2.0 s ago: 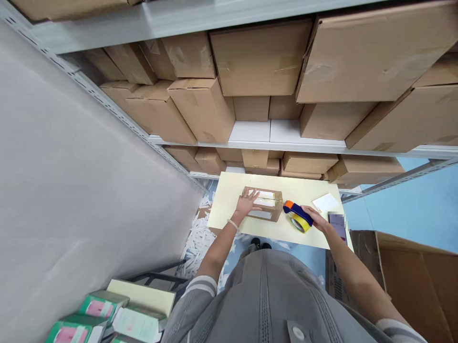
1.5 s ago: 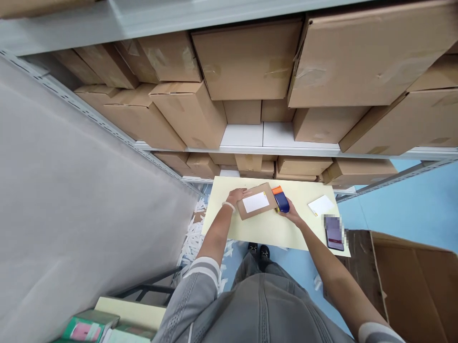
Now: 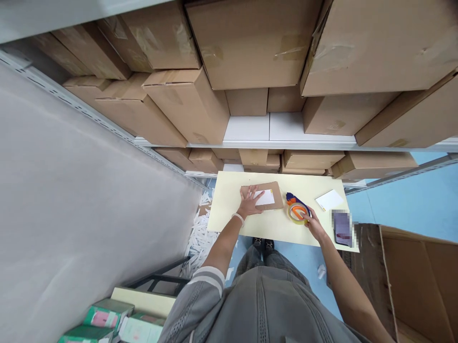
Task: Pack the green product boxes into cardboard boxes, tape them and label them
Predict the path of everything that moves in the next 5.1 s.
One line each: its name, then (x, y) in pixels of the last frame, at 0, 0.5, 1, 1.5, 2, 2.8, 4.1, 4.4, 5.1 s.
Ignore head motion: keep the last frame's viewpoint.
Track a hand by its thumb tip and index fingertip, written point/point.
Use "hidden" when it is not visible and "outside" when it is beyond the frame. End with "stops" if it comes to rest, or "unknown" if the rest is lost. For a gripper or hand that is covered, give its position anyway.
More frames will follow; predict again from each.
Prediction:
orange and blue tape dispenser: (297, 209) (285, 226) (291, 203) hidden hidden (295, 202) hidden (288, 224) (299, 219)
right hand: (300, 214)/(303, 208) (287, 230)/(292, 225) (292, 205)/(296, 200) unknown

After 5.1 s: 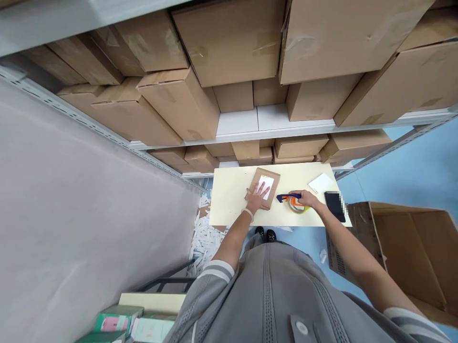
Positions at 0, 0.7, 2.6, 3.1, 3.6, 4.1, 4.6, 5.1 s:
orange and blue tape dispenser: (294, 201) (281, 210) (295, 202) stops
left hand: (268, 210)/(269, 187) (268, 208)/(270, 187) (269, 209)/(269, 186) (265, 203)/(258, 187) (256, 200)/(251, 192) (256, 202)/(249, 194) (270, 207)/(262, 196) (271, 207)/(263, 197)
right hand: (298, 202)/(289, 194) (291, 208)/(280, 206) unknown

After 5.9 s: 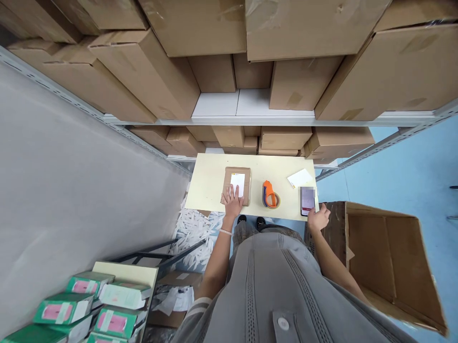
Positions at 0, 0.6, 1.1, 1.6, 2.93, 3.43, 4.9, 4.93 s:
small cardboard box: (237, 186) (237, 186) (237, 188) (242, 183) (232, 178) stops
left hand: (242, 198)/(237, 187) (222, 193)/(217, 189) (217, 193)/(224, 193) (227, 189)/(228, 190) (218, 172)/(216, 176) (217, 176)/(216, 176) (274, 195)/(279, 191) (275, 195)/(280, 190)
right hand: (313, 209)/(321, 204) (246, 192)/(249, 190) (244, 192)/(244, 191) (250, 189)/(249, 192) (245, 184)/(247, 173) (244, 187)/(246, 175) (307, 171)/(307, 174) (310, 170)/(309, 173)

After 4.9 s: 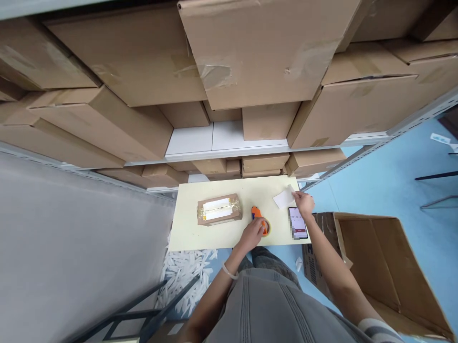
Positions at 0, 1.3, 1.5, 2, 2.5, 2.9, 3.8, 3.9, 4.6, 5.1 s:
white shipping label: (284, 197) (313, 193) (319, 192) (270, 185) (179, 212) (149, 232) (158, 248) (161, 245) (173, 231) (143, 246)
white label sheet: hidden (275, 199) (282, 201) hidden hidden hidden hidden hidden (238, 240) (238, 240)
left hand: (263, 228)/(268, 221) (281, 190)/(281, 190) (287, 190)/(285, 182) (274, 213)/(275, 190) (201, 238)/(201, 225) (165, 247)/(173, 238) (169, 244)/(175, 238) (173, 242)/(178, 239) (119, 259)/(123, 265) (147, 249)/(150, 249)

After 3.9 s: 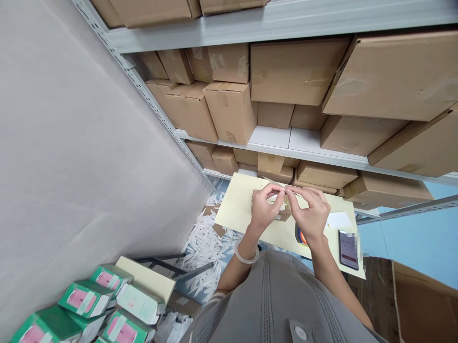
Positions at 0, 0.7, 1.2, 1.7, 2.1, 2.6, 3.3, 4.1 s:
white shipping label: (284, 189) (291, 183) (253, 192) (256, 183) (243, 191) (257, 190) (273, 194) (271, 201)
label backing paper: hidden hidden (243, 199) (182, 214) hidden hidden hidden hidden
left hand: (286, 192)/(285, 194) (231, 195)/(228, 202) (245, 197)/(243, 200) (190, 209)/(187, 206) (209, 195)/(219, 194) (234, 187)/(245, 193) (265, 197)/(266, 191) (264, 203)/(267, 195)
right hand: (289, 192)/(286, 191) (304, 174)/(303, 178) (266, 183)/(267, 184) (268, 175)/(269, 176) (258, 182)/(258, 182) (277, 192)/(275, 192) (283, 193)/(283, 189) (281, 201)/(280, 196)

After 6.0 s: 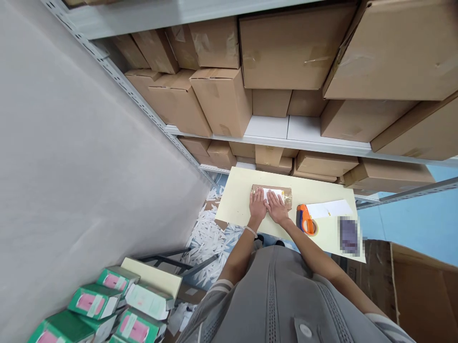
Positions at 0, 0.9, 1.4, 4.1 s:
small cardboard box: (271, 198) (271, 199) (272, 199) outside
white shipping label: (272, 195) (272, 196) (272, 197) outside
left hand: (266, 200)/(264, 189) (257, 192)/(249, 189) (259, 193)/(255, 192) outside
right hand: (269, 203)/(268, 193) (287, 196)/(294, 190) (283, 198)/(286, 197) outside

